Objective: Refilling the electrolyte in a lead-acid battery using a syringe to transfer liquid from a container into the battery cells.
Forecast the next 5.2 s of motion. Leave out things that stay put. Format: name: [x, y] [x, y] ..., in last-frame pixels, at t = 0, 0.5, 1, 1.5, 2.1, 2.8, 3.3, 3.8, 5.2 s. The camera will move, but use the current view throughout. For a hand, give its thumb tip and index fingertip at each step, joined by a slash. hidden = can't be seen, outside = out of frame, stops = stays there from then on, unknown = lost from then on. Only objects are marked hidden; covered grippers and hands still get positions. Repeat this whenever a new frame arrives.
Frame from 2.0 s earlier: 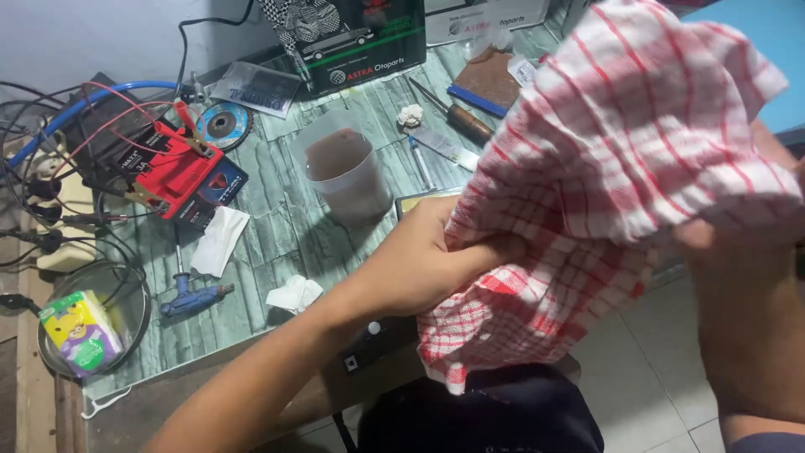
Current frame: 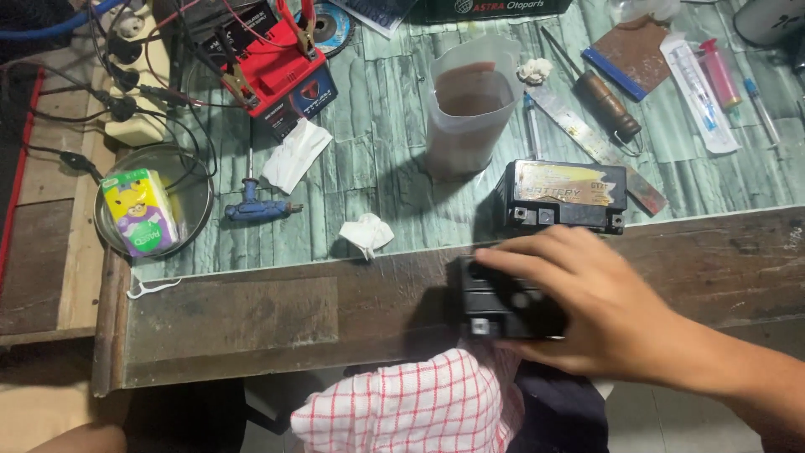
red and white checkered cloth: hidden hidden [403, 292] [466, 278] [469, 270] [467, 274] [471, 266] stops
black battery with six open cells: [513, 299] [784, 236] [703, 192] [703, 192] [703, 192] [703, 192] [759, 215] [688, 239] [488, 271]
black battery with yellow label: [563, 196] [563, 196] [563, 196] [574, 152] [586, 136] stops
right hand: [506, 340]/[488, 252] [745, 255]/outside [625, 249]/[676, 125] [567, 203]/[577, 107] [528, 331]/[505, 256] [500, 325]/[483, 236] [734, 243]/[799, 163] [691, 310]/[727, 194] [503, 320]/[514, 226]

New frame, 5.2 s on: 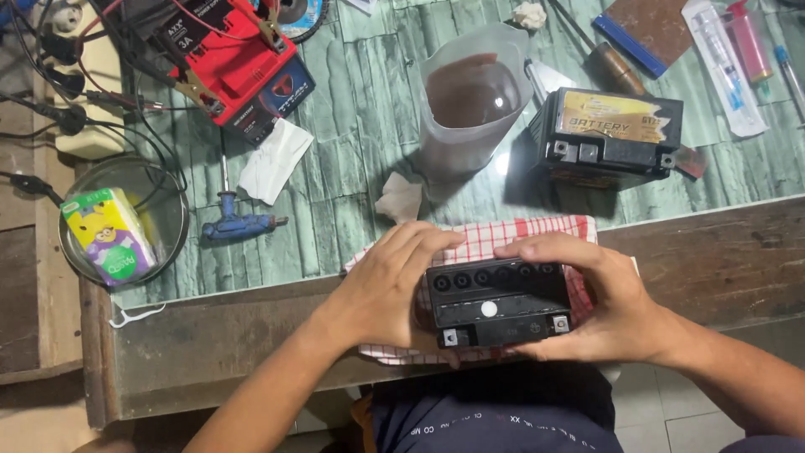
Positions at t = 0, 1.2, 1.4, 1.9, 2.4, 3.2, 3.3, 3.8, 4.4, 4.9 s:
translucent plastic jug: [472, 103] [472, 103] [472, 103] [472, 103] [472, 103] [472, 103] [472, 103] [471, 111] [477, 154] [495, 180]
clear syringe with blue needle hub: [533, 77] [533, 77] [533, 77] [570, 38] [705, 130] [619, 161] [616, 162] [635, 150] [661, 124] [676, 116]
right hand: [515, 355]/[526, 256] [709, 10]/[684, 29] [581, 35]/[585, 35] [568, 13]/[552, 15] [717, 139]/[699, 101] [603, 172]/[693, 114] [603, 170]/[693, 112] [620, 162]/[710, 95] [639, 136]/[744, 64] [650, 132]/[771, 49]

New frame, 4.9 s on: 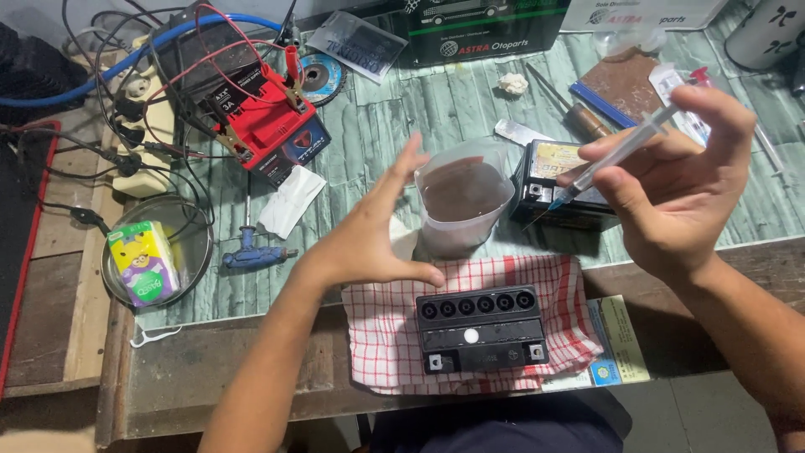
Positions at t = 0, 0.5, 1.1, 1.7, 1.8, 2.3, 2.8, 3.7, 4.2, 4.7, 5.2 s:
clear syringe with blue needle hub: [616, 154] [495, 108] [502, 130] [507, 128] [504, 128] [498, 125] [502, 124] [506, 129] [511, 128] [519, 127] [526, 126]
left hand: [446, 281]/[415, 133] [498, 161]/[480, 144] [508, 160]/[497, 144] [503, 155]/[494, 148] [499, 155]/[491, 145] [499, 155]/[485, 144] [499, 157]/[487, 144] [500, 165]/[488, 151] [500, 165]/[489, 154] [502, 168]/[495, 151] [503, 169]/[498, 155]
right hand: [600, 168]/[678, 100] [480, 131]/[527, 44] [516, 110]/[533, 89] [521, 105]/[560, 86] [517, 103]/[557, 91] [519, 96]/[582, 84] [535, 82]/[604, 71] [543, 73]/[613, 76] [558, 60]/[632, 66] [574, 46]/[630, 70] [610, 44]/[665, 34]

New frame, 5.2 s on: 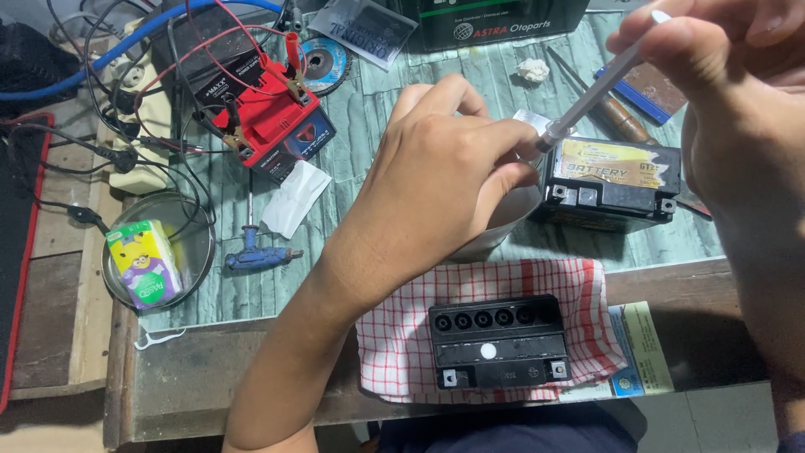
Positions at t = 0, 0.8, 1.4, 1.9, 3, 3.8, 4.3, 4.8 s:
clear syringe with blue needle hub: [560, 127] [566, 116] [565, 104] [691, 214] [657, 311] [628, 309] [629, 314] [623, 315]
left hand: [529, 174]/[525, 157] [543, 170]/[543, 137] [537, 174]/[526, 114] [386, 258]/[390, 263] [410, 240]/[409, 258] [412, 240]/[405, 261] [411, 240]/[406, 261] [412, 240]/[397, 264]
right hand: [660, 30]/[729, 17] [655, 50]/[650, 9] [545, 126]/[625, 19] [742, 212]/[717, 210] [624, 329]/[629, 290] [614, 317]/[602, 294] [635, 311]/[610, 302] [629, 314]/[605, 304]

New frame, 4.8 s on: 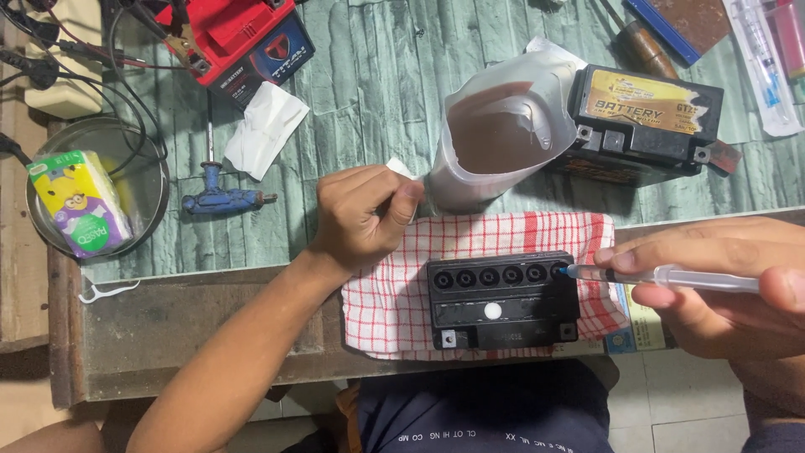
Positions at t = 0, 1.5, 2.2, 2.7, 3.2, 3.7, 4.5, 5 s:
clear syringe with blue needle hub: [654, 277] [641, 281] [634, 276] [634, 281] [745, 229] [664, 51] [588, 73] [593, 76]
left hand: [415, 185]/[393, 214] [416, 187]/[398, 214] [415, 188]/[400, 215] [414, 189]/[394, 217] [414, 192]/[401, 217] [406, 202]/[411, 218] [585, 116]/[547, 99] [584, 124]/[563, 104]
right hand: [664, 276]/[631, 265] [641, 289]/[699, 281] [632, 283]/[699, 269] [641, 302]/[644, 270] [748, 212]/outside [697, 9]/outside [605, 42]/outside outside/[657, 29]

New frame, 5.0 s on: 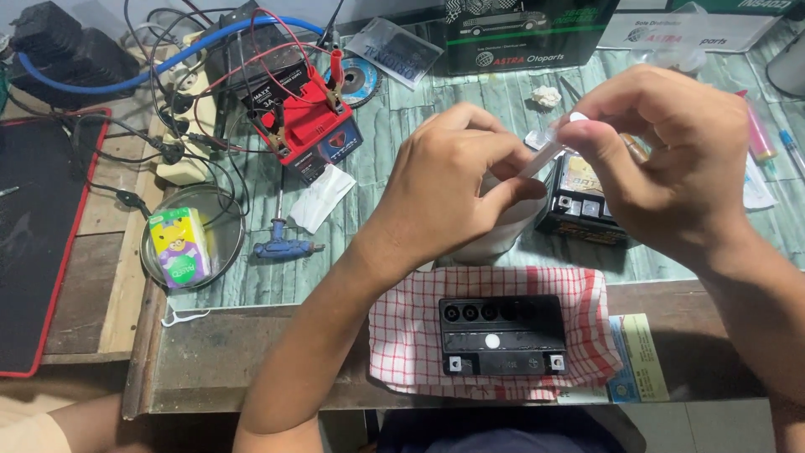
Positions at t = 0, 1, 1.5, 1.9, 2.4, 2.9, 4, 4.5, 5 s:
clear syringe with blue needle hub: [541, 160] [547, 157] [550, 157] [557, 155] [556, 156] [555, 157] [553, 159] [565, 157] [561, 139]
left hand: [540, 190]/[524, 177] [537, 192]/[525, 181] [536, 193]/[527, 187] [532, 193]/[527, 190] [521, 190]/[518, 182] [519, 190]/[519, 182] [532, 193]/[520, 186] [549, 197]/[540, 178] [552, 175]/[526, 166]
right hand: [559, 117]/[578, 133] [595, 86]/[599, 114] [620, 71]/[628, 101] [645, 63]/[649, 84] [650, 67]/[654, 77] [639, 74]/[648, 84] [641, 78]/[648, 88] [667, 74]/[661, 74] [536, 175]/[663, 44]

